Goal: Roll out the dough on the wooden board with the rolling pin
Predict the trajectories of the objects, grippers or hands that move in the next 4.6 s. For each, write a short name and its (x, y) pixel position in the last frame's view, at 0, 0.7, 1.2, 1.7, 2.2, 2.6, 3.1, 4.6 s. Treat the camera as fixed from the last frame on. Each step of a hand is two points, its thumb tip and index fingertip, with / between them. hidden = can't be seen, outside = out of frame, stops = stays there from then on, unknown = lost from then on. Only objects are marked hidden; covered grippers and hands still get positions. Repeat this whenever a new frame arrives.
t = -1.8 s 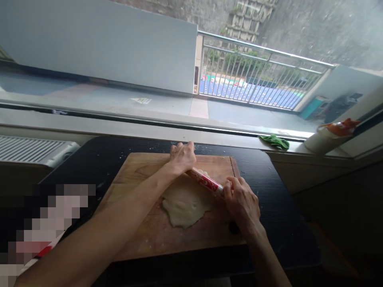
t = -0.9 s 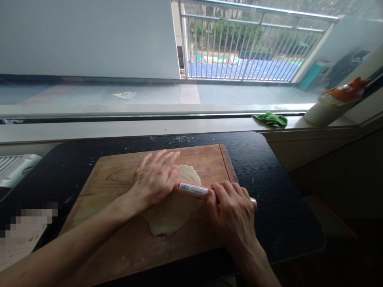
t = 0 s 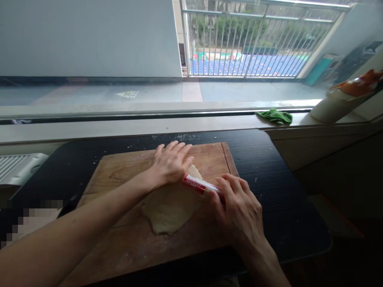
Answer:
wooden rolling pin with red and white label: (199, 184) (203, 181) (191, 199) (201, 179) (195, 197) (197, 186) (194, 192) (195, 206)
left hand: (192, 157)/(190, 146) (200, 149)/(196, 139) (170, 180)/(177, 166) (209, 146)/(201, 137) (183, 175)/(185, 161) (202, 154)/(198, 142) (198, 165)/(194, 148) (191, 185)/(191, 166)
right hand: (215, 192)/(217, 180) (224, 184)/(225, 171) (211, 223)/(211, 198) (214, 201)/(214, 190) (210, 211)/(212, 198) (209, 207)/(211, 194) (211, 202)/(213, 196) (223, 208)/(221, 203)

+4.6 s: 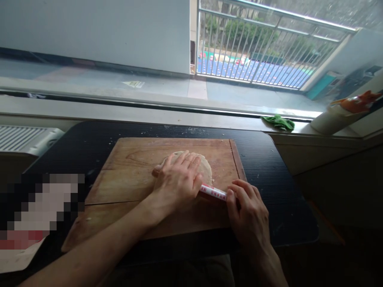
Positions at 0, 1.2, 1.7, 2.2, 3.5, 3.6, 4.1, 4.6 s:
wooden rolling pin with red and white label: (205, 190) (187, 190) (182, 181) (183, 183) (186, 177) (186, 182) (186, 172) (187, 168)
left hand: (202, 171)/(202, 156) (167, 189)/(167, 185) (174, 164)/(180, 154) (173, 170)/(177, 154) (177, 154)/(178, 144) (177, 156)/(178, 144) (178, 146)/(178, 136) (179, 145)/(178, 136)
right hand: (231, 193)/(228, 190) (220, 173)/(223, 185) (191, 156)/(193, 153) (197, 162)/(196, 156) (196, 155)/(198, 150) (196, 156)/(197, 150) (200, 148)/(200, 141) (199, 148)/(201, 141)

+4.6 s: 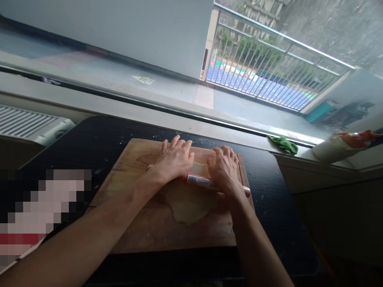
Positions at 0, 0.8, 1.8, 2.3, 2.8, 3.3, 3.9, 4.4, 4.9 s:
left hand: (193, 156)/(191, 146) (188, 155)/(190, 144) (186, 155)/(188, 146) (187, 153)/(188, 145) (187, 150)/(189, 143) (185, 149)/(187, 142) (185, 151)/(186, 142) (186, 152)/(186, 142) (187, 153)/(186, 143)
right hand: (211, 161)/(213, 154) (212, 162)/(213, 156) (217, 162)/(214, 156) (215, 157)/(211, 154) (216, 153)/(212, 149) (216, 153)/(214, 148) (215, 155)/(213, 153) stops

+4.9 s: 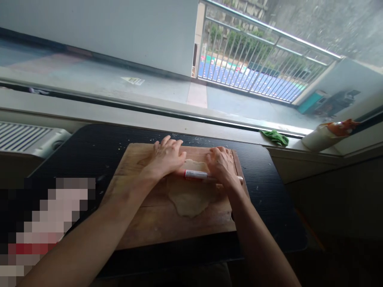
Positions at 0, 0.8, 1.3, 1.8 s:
wooden rolling pin with red and white label: (194, 175) (193, 186) (193, 182) (194, 180)
left hand: (185, 153)/(183, 144) (184, 167)/(183, 155) (184, 163)/(182, 151) (185, 159)/(182, 149)
right hand: (210, 155)/(209, 154) (210, 169)/(208, 164) (210, 166)/(209, 160) (210, 162)/(210, 156)

